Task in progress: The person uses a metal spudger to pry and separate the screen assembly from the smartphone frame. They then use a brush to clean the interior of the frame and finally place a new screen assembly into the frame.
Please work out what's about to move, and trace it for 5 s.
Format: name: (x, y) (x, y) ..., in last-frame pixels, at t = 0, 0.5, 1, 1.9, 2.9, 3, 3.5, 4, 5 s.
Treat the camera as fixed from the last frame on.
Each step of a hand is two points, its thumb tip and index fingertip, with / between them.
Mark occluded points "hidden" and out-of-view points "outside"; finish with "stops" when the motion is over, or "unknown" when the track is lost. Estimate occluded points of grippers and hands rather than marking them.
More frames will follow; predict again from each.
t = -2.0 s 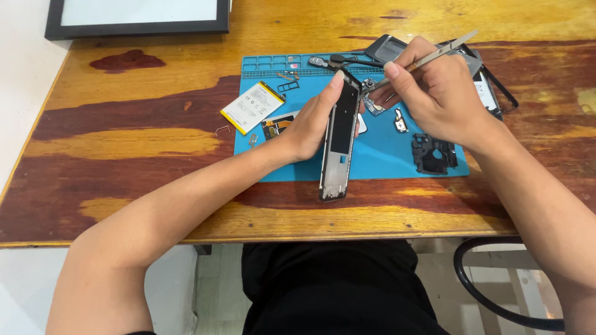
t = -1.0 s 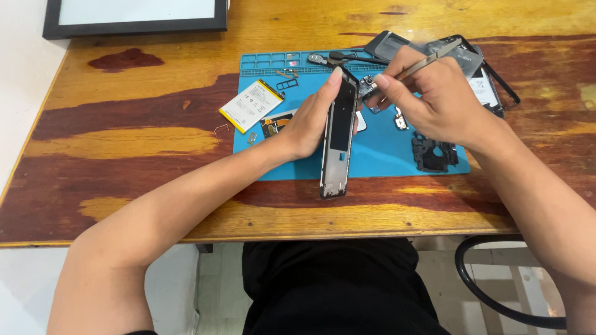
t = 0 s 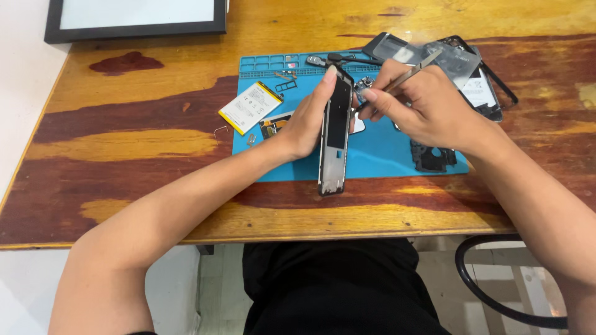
metal spudger: (399, 81) (388, 89) (385, 100) (382, 105) (370, 117) (374, 112) (362, 132) (362, 128) (414, 53)
left hand: (324, 70)/(354, 107) (325, 71)/(357, 108) (326, 73)/(350, 113) (324, 73)/(353, 109) (321, 72)/(352, 109) (322, 72)/(351, 111) (323, 74)/(350, 108) (323, 72)/(351, 105) (314, 77)/(370, 93)
right hand: (366, 100)/(373, 111) (360, 105)/(366, 114) (359, 117)/(368, 122) (361, 122)/(363, 130) (351, 140)/(357, 157) (354, 132)/(356, 144) (350, 148)/(357, 161) (346, 149)/(353, 166) (402, 49)/(391, 53)

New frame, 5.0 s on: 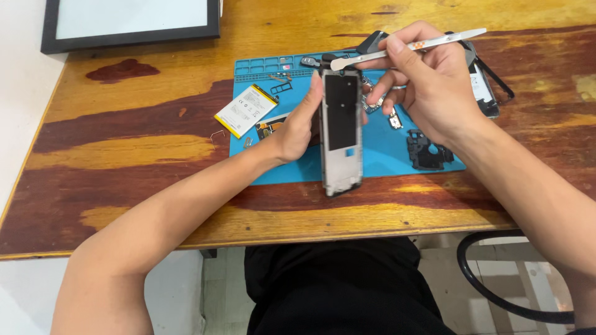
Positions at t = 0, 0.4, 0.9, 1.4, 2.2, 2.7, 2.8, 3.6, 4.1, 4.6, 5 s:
black and silver smartphone frame: (342, 131) (352, 125) (352, 125) (351, 126) (359, 127) (358, 128) (358, 128) (356, 129) (358, 129) (353, 126) (352, 126)
metal spudger: (410, 48) (407, 48) (401, 52) (398, 52) (391, 58) stops
left hand: (309, 75)/(367, 90) (316, 74)/(360, 80) (315, 76)/(360, 81) (315, 77)/(359, 78) (324, 87)/(356, 86) (322, 85)/(358, 86) (321, 83)/(357, 86) (323, 89)/(367, 84) (322, 92)/(362, 79) (314, 79)/(369, 84) (314, 80)/(371, 87)
right hand: (397, 45)/(387, 49) (396, 43)/(378, 48) (395, 44)/(375, 54) (393, 44)/(374, 54) (390, 47)/(369, 62) (389, 50)/(371, 60) (389, 49)/(370, 60) (391, 48)/(369, 61) (387, 53)/(369, 69) (393, 48)/(370, 60) (393, 48)/(368, 60)

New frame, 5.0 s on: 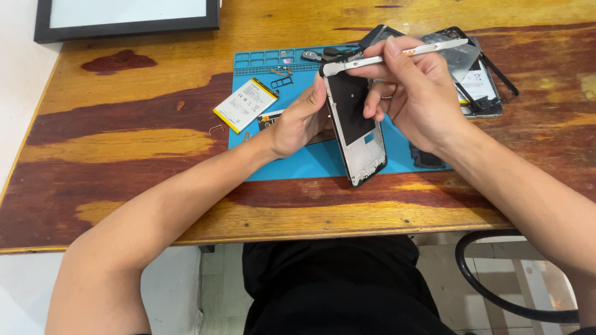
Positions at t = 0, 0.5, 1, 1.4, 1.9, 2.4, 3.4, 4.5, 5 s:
black and silver smartphone frame: (354, 124) (351, 116) (321, 100) (319, 99) (318, 99) (314, 100) (319, 101) stops
metal spudger: (397, 56) (398, 59) (369, 95) (365, 111) (364, 132) (360, 142) (356, 144) (376, 133) (377, 131)
left hand: (315, 76)/(373, 83) (311, 73)/(366, 73) (280, 49)/(349, 49) (276, 47)/(351, 63) (276, 46)/(350, 67) (272, 44)/(346, 68) (283, 42)/(353, 70) (285, 48)/(361, 74) (286, 47)/(362, 72)
right hand: (397, 44)/(371, 56) (389, 54)/(366, 63) (354, 90)/(336, 92) (344, 102)/(335, 131) (337, 127)/(340, 157) (332, 143)/(341, 167) (338, 163)/(333, 166) (358, 154)/(342, 150) (361, 153)/(345, 147)

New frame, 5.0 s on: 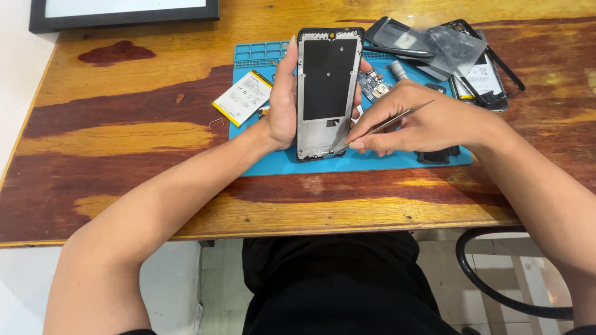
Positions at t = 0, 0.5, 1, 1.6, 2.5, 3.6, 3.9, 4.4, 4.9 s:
metal spudger: (382, 127) (362, 139) (362, 141) (379, 126) (380, 126) (369, 133) (369, 133) (353, 143) (357, 141)
right hand: (365, 149)/(348, 143) (351, 160)/(334, 149) (354, 158)/(338, 153) (358, 148)/(341, 143) (358, 149)/(342, 146) (347, 154)/(332, 147) (347, 156)/(331, 148) (343, 162)/(325, 152) (335, 158)/(319, 154)

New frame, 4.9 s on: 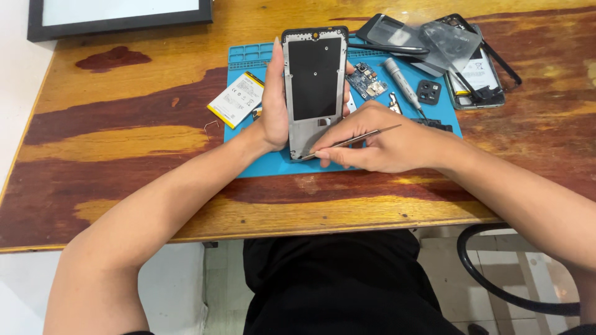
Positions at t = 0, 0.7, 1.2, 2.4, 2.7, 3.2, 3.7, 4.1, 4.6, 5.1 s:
black and silver smartphone frame: (315, 95) (318, 92) (315, 95) (328, 113) (345, 118) (317, 112) (319, 106) (322, 105) (323, 111) (322, 113)
metal spudger: (350, 141) (371, 130) (350, 145) (407, 81) (402, 51) (421, 53) (447, 56) (400, 83) (391, 88) (389, 89)
left hand: (272, 40)/(350, 68) (275, 40)/(352, 68) (272, 44)/(352, 69) (304, 109)/(355, 92) (321, 158)/(363, 98) (315, 114)/(335, 77) (314, 95)/(337, 71) (315, 94)/(342, 77) (317, 92)/(345, 87) (315, 92)/(344, 87)
right hand: (329, 159)/(314, 155) (342, 156)/(324, 150) (334, 165)/(316, 155) (390, 88)/(386, 107) (385, 56)/(385, 70) (424, 30)/(412, 63) (424, 29)/(396, 13) (369, 57)/(357, 33) (366, 68)/(355, 39) (362, 72)/(350, 42)

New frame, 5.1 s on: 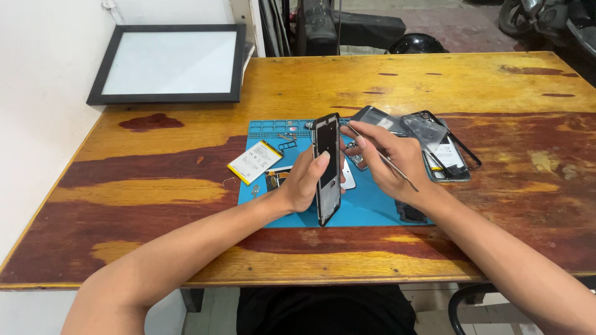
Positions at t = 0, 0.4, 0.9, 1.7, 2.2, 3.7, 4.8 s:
metal spudger: (381, 155) (384, 164) (376, 174) (382, 169) (384, 171) (374, 176) (378, 167)
left hand: (325, 154)/(345, 152) (327, 156)/(343, 151) (320, 147)/(335, 152) (315, 146)/(335, 152) (314, 145)/(334, 150) (319, 158)/(338, 152) (335, 212)/(339, 154)
right hand: (361, 142)/(352, 121) (358, 146)/(348, 136) (353, 159)/(358, 168) (355, 154)/(368, 171) (358, 161)/(371, 179) (350, 185)/(375, 201) (354, 180)/(378, 194)

